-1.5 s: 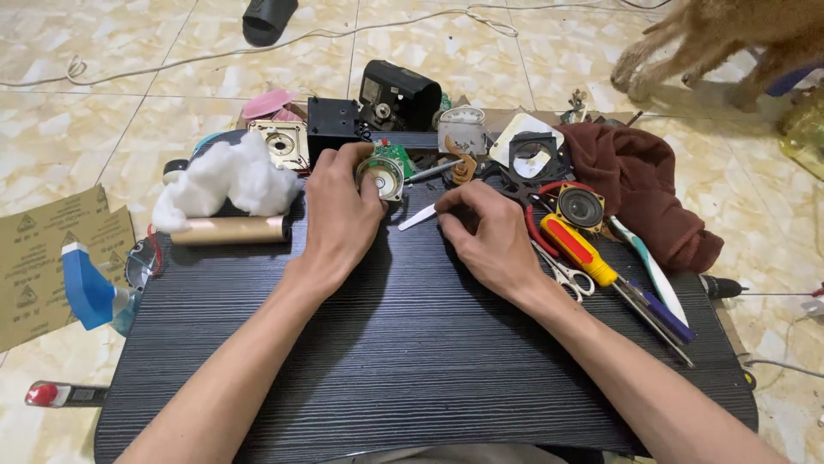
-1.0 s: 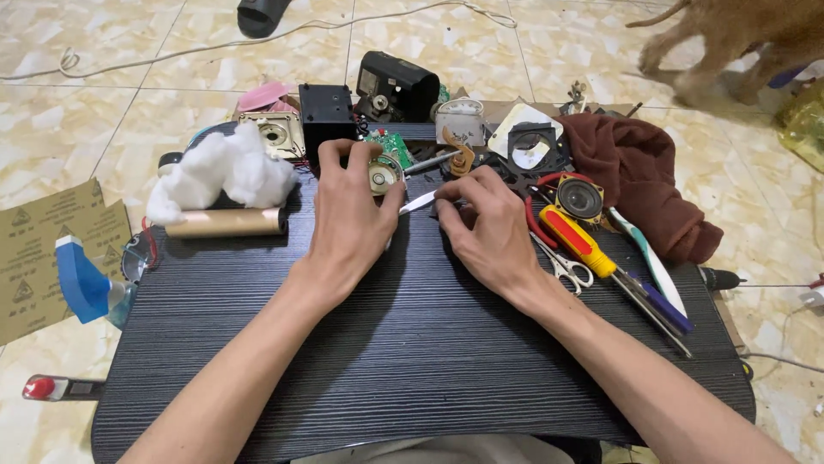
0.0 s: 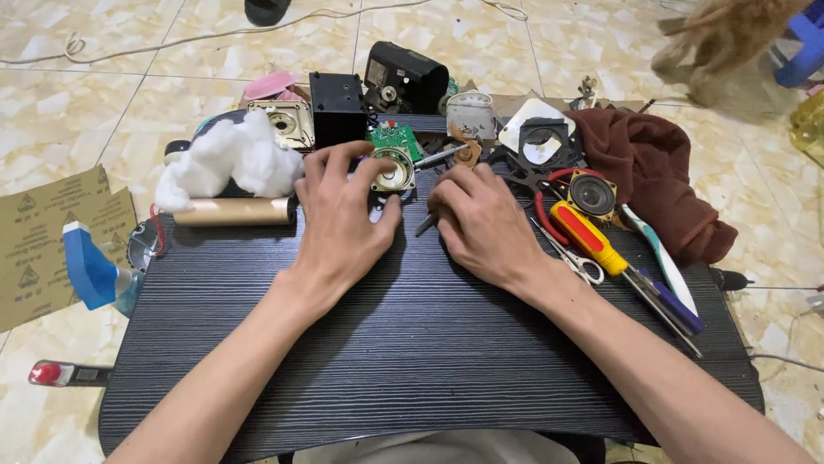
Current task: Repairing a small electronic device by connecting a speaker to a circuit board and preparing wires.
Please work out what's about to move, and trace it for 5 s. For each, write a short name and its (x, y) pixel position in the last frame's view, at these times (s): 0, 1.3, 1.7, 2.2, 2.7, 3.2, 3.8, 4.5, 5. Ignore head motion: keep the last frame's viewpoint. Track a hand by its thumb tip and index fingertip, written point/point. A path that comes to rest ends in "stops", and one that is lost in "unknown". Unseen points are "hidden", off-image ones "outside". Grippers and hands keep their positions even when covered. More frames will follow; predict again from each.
metal tweezers: (426, 223) (423, 255) (407, 200) (336, 177) (318, 184) (359, 200) (385, 190) (344, 194) (354, 203)
large white cotton wad: (232, 157) (232, 157) (232, 157) (232, 157) (230, 157) (242, 158) (258, 163) stops
left hand: (390, 205)/(392, 174) (411, 215)/(432, 171) (386, 187)/(389, 175) (333, 216)/(293, 158) (332, 218)/(272, 157) (331, 219)/(283, 166) (336, 220)/(310, 184) (336, 216)/(316, 190) (336, 218)/(312, 184)
right hand: (445, 213)/(435, 209) (419, 234)/(419, 253) (393, 204)/(379, 188) (357, 194)/(344, 177) (336, 194)/(331, 183) (380, 207)/(369, 201) (408, 199)/(397, 192) (372, 190)/(362, 185) (373, 203)/(376, 203)

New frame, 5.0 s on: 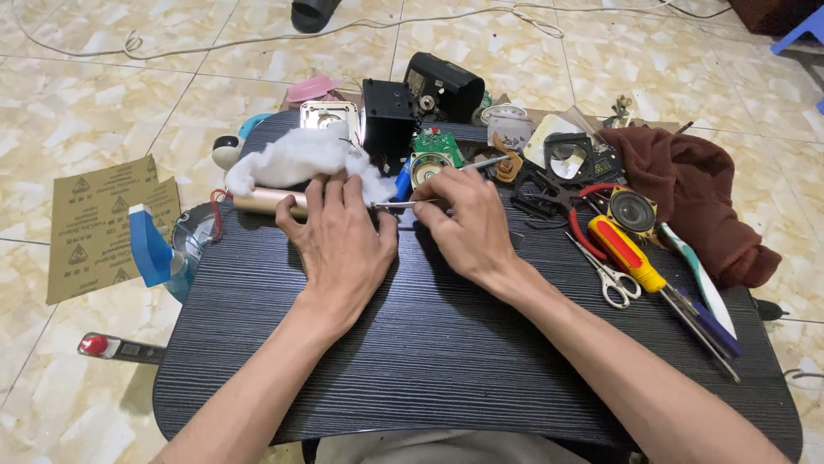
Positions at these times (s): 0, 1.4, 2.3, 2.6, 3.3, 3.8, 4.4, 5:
metal tweezers: (398, 204) (402, 203) (479, 168) (484, 173) (478, 187) (475, 183) (476, 181) (484, 175)
left hand: (378, 218)/(358, 183) (381, 223)/(355, 174) (384, 222)/(352, 172) (392, 218)/(359, 171) (448, 184)/(447, 169) (438, 178)/(455, 165) (444, 184)/(446, 168) (435, 176)/(441, 164)
right hand: (416, 205)/(419, 205) (421, 205)/(417, 200) (499, 180)/(494, 175) (499, 183)/(495, 177) (494, 194)/(488, 189) (495, 192)/(488, 185) (495, 189)/(490, 182) (504, 185)/(495, 178)

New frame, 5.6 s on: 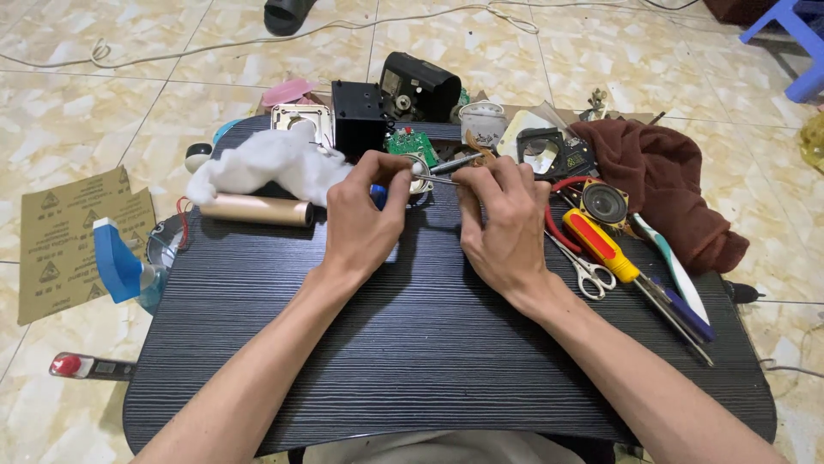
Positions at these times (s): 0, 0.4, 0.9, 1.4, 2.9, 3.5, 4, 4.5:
metal tweezers: (444, 179) (447, 173) (443, 181) (445, 181) (442, 184) (442, 181) (437, 189) (432, 191)
right hand: (464, 186)/(455, 183) (471, 182)/(461, 173) (460, 192)/(452, 183) (463, 188)/(453, 179) (457, 193)/(446, 179) (455, 198)/(450, 184) (449, 204)/(443, 194) (446, 209)/(441, 200)

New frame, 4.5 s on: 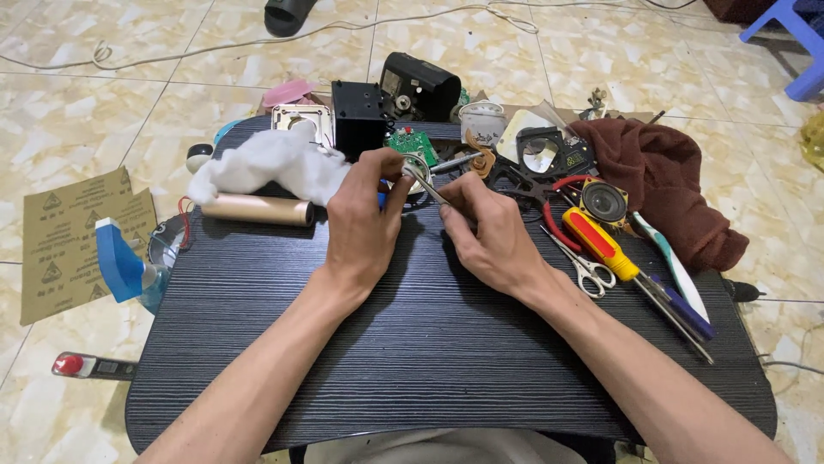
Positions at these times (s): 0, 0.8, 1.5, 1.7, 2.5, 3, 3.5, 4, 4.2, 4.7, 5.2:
metal tweezers: (431, 189) (441, 186) (440, 188) (441, 184) (443, 192) (449, 192) (450, 191) (445, 190) (442, 192) (436, 182) (350, 186)
small cotton tuft: (409, 166) (414, 167) (413, 171) (412, 169) (417, 174) (414, 173) (411, 172) (414, 175) (416, 175) (415, 160) (323, 160)
left hand: (412, 172)/(401, 160) (407, 165)/(408, 161) (406, 177)/(410, 154) (409, 175)/(398, 128) (417, 180)/(411, 135) (413, 176)/(405, 140) (409, 175)/(403, 148) (413, 178)/(411, 150) (415, 180)/(411, 151) (426, 173)/(418, 156) (340, 163)/(325, 149)
right hand: (445, 207)/(440, 199) (460, 198)/(457, 192) (458, 200)/(451, 194) (460, 197)/(454, 191) (455, 206)/(451, 202) (459, 200)/(455, 194) (463, 199)/(457, 191) (456, 201)/(450, 195) (452, 201)/(447, 197) (445, 196)/(440, 192) (357, 199)/(354, 207)

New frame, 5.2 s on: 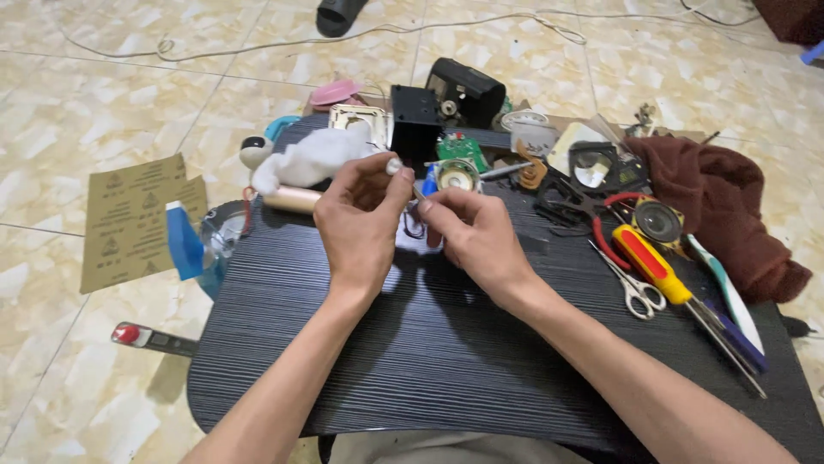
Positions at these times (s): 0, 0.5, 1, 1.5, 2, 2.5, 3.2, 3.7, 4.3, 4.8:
metal tweezers: (416, 193) (309, 184) (282, 197) (274, 202) (273, 202) (270, 206) (258, 211) (260, 216) (253, 218) (251, 222)
small cotton tuft: (394, 166) (292, 162) (260, 175) (252, 181) (250, 181) (249, 188) (235, 195) (240, 202) (236, 205) (233, 208)
blue spray bottle: (193, 247) (193, 247) (208, 238) (204, 219) (203, 238) (194, 237) (198, 209) stops
left hand: (410, 170)/(396, 157) (257, 218)/(177, 193) (208, 245)/(190, 213) (241, 229)/(191, 223) (222, 230)/(149, 231) (221, 227)/(141, 222) (244, 205)/(166, 180) (248, 208)/(168, 183) (240, 213)/(167, 186) (233, 220)/(177, 188)
right hand: (422, 206)/(417, 213) (321, 199)/(313, 207) (292, 213)/(279, 222) (287, 217)/(276, 227) (287, 216)/(274, 227) (282, 220)/(272, 233) (271, 223)/(261, 236) (269, 228)/(267, 245) (264, 234)/(263, 251) (260, 236)/(258, 254)

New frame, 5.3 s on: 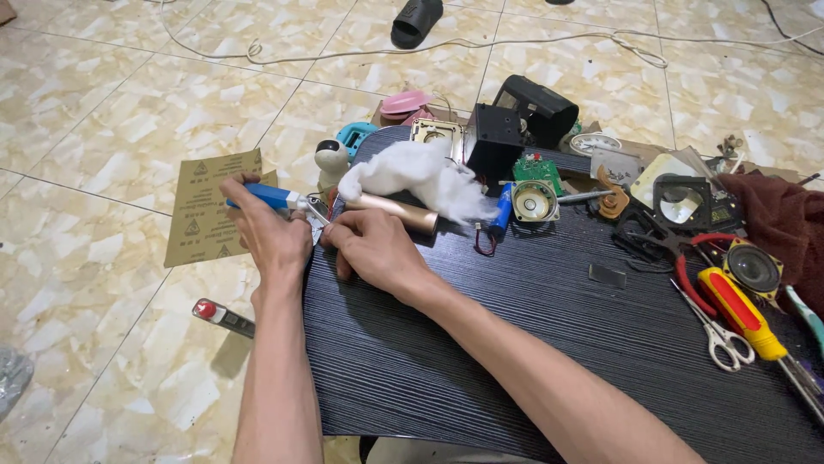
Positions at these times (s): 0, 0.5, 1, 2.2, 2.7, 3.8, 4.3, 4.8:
metal tweezers: (319, 215) (325, 214) (324, 214) (360, 205) (534, 210) (571, 212) (572, 213) (566, 223)
small silver-coned speaker: (533, 202) (533, 202) (533, 202) (533, 202) (533, 202) (540, 207) (542, 212) (544, 216)
small cotton tuft: (305, 202) (312, 200) (312, 201) (339, 188) (517, 195) (552, 201) (553, 204) (549, 219)
blue spray bottle: (270, 201) (276, 202) (276, 204) (303, 265) (312, 256) stops
left hand: (296, 216)/(252, 180) (309, 207)/(258, 178) (313, 211)/(257, 180) (301, 245)/(227, 200) (304, 208)/(290, 185) (530, 235)/(536, 186) (533, 235)/(539, 191) (540, 243)/(540, 195)
right hand: (327, 230)/(324, 247) (333, 228)/(327, 242) (331, 225)/(328, 243) (372, 221)/(361, 225) (547, 229)/(542, 209) (586, 225)/(579, 216) (588, 226)/(581, 220) (581, 235)/(564, 225)

